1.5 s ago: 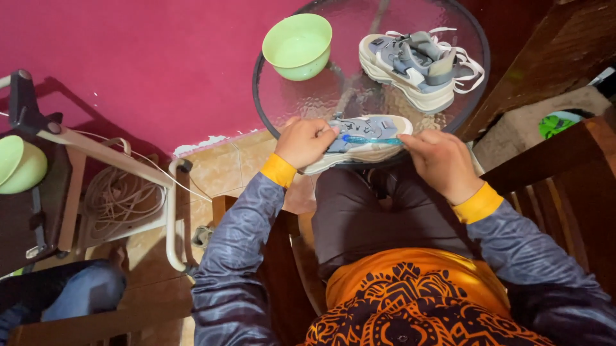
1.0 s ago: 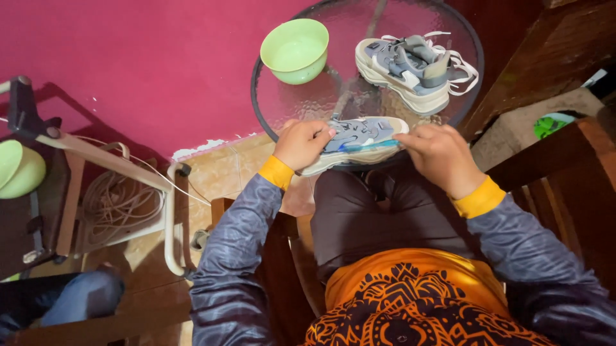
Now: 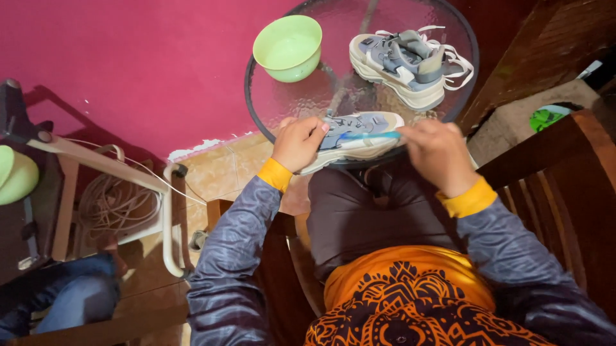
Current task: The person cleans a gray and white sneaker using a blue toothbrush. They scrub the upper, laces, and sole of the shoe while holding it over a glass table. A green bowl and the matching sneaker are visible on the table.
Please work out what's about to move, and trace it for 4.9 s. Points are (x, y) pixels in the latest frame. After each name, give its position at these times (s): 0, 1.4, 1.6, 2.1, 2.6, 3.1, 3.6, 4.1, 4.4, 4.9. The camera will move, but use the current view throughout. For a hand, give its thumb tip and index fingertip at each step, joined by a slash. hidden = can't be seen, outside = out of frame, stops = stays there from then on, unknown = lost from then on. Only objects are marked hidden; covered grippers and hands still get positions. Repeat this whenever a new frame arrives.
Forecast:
blue toothbrush: (374, 136) (357, 142) (383, 133) (382, 131) (375, 133) (354, 139) (332, 145) (351, 141) (323, 149) (329, 153)
left hand: (326, 127)/(322, 135) (327, 125)/(324, 133) (328, 125)/(327, 132) (326, 125)/(326, 132) (327, 127)/(326, 133) (325, 127)/(325, 134) (307, 110)/(332, 129) (301, 103)/(333, 122) stops
right hand: (409, 138)/(400, 135) (388, 141)/(380, 139) (413, 137)/(404, 134) (412, 136)/(404, 133) (402, 135)/(396, 130) (384, 139)/(377, 134) (361, 146)/(353, 141) (376, 146)/(370, 139) (348, 150)/(344, 147) (358, 157)/(351, 152)

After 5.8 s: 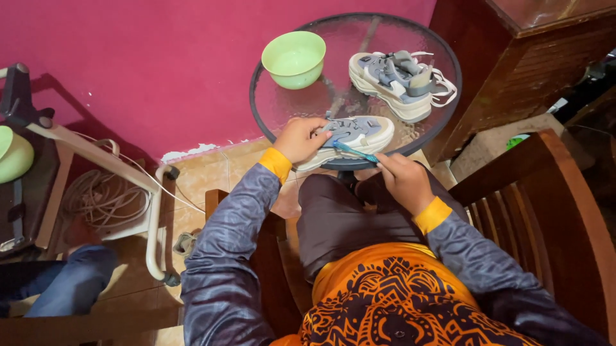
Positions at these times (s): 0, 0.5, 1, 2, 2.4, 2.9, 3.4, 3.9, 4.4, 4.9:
blue toothbrush: (359, 153) (372, 146) (365, 142) (343, 144) (368, 141) (360, 149) (354, 154) (381, 138) (374, 143) (355, 137)
left hand: (330, 137)/(333, 127) (327, 129)/(331, 130) (326, 131)/(328, 130) (327, 130)/(328, 132) (326, 131)/(327, 132) (326, 130)/(329, 130) (327, 131)/(330, 132) (332, 148)/(334, 136) (329, 152)/(335, 136) (328, 150)/(335, 132)
right hand: (381, 165)/(375, 156) (393, 159)/(388, 151) (388, 153)/(383, 146) (365, 146)/(361, 143) (391, 147)/(387, 142) (384, 154)/(377, 148) (378, 162)/(371, 155) (403, 149)/(396, 141) (394, 155)/(386, 147) (376, 151)/(370, 142)

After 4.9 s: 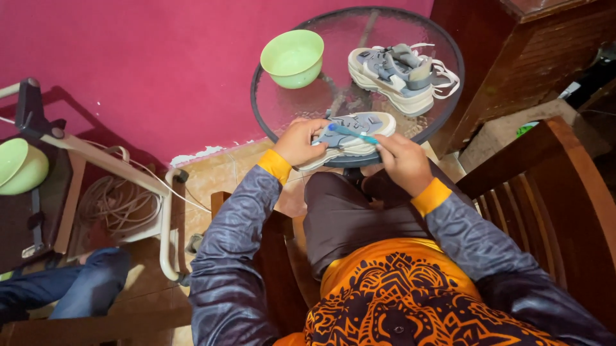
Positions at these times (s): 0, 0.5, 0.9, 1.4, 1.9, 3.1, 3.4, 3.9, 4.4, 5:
blue toothbrush: (356, 134) (355, 150) (369, 143) (370, 139) (335, 141) (344, 149) (371, 138) (352, 141) (336, 141) (330, 141)
left hand: (329, 148)/(336, 129) (327, 134)/(335, 129) (329, 129)/(332, 129) (326, 127)/(331, 129) (325, 125)/(331, 129) (324, 115)/(337, 127) (323, 117)/(336, 127) (324, 114)/(338, 126) (323, 112)/(338, 123) (302, 102)/(335, 121)
right hand: (377, 146)/(371, 137) (378, 159)/(371, 151) (390, 151)/(384, 144) (394, 148)/(390, 141) (358, 144)/(352, 140) (371, 151)/(364, 146) (396, 147)/(391, 141) (378, 145)/(372, 140) (361, 144)/(356, 141) (356, 144)/(351, 139)

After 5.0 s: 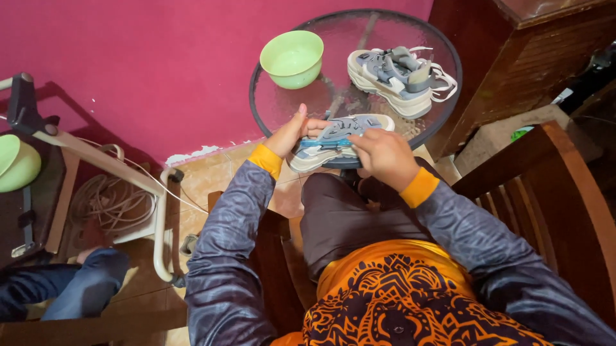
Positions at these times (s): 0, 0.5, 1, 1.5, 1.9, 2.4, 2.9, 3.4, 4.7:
blue toothbrush: (329, 143) (354, 147) (348, 143) (339, 143) (370, 137) (375, 141) (366, 141) (356, 139) (354, 143)
left hand: (303, 104)/(335, 123) (309, 107)/(335, 124) (328, 133)/(333, 136) (330, 131)/(331, 137) (329, 129)/(330, 133) (330, 130)/(331, 135) (327, 129)/(333, 130) stops
right hand: (355, 146)/(350, 141) (380, 153)/(375, 146) (372, 146)/(367, 142) (363, 144)/(358, 141) (392, 143)/(387, 138) (397, 148)/(392, 141) (390, 148)/(384, 140) (380, 144)/(373, 137) (374, 157)/(368, 149)

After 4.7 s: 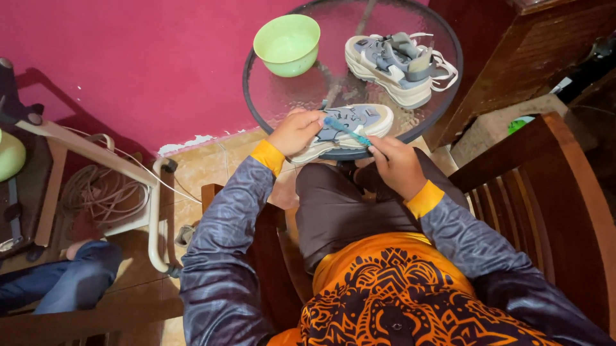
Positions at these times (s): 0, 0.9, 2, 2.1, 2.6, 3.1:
blue toothbrush: (351, 133) (375, 131) (355, 141) (372, 134) (383, 121) (382, 117)
left hand: (323, 122)/(330, 119) (329, 124)/(329, 124) (327, 123)/(327, 124) (328, 123)/(327, 123) (326, 123)/(326, 124) (338, 148)/(330, 110)
right hand: (371, 148)/(365, 139) (394, 145)/(389, 137) (377, 151)/(371, 144) (393, 147)/(388, 139) (403, 136)/(398, 126) (408, 128)/(404, 122)

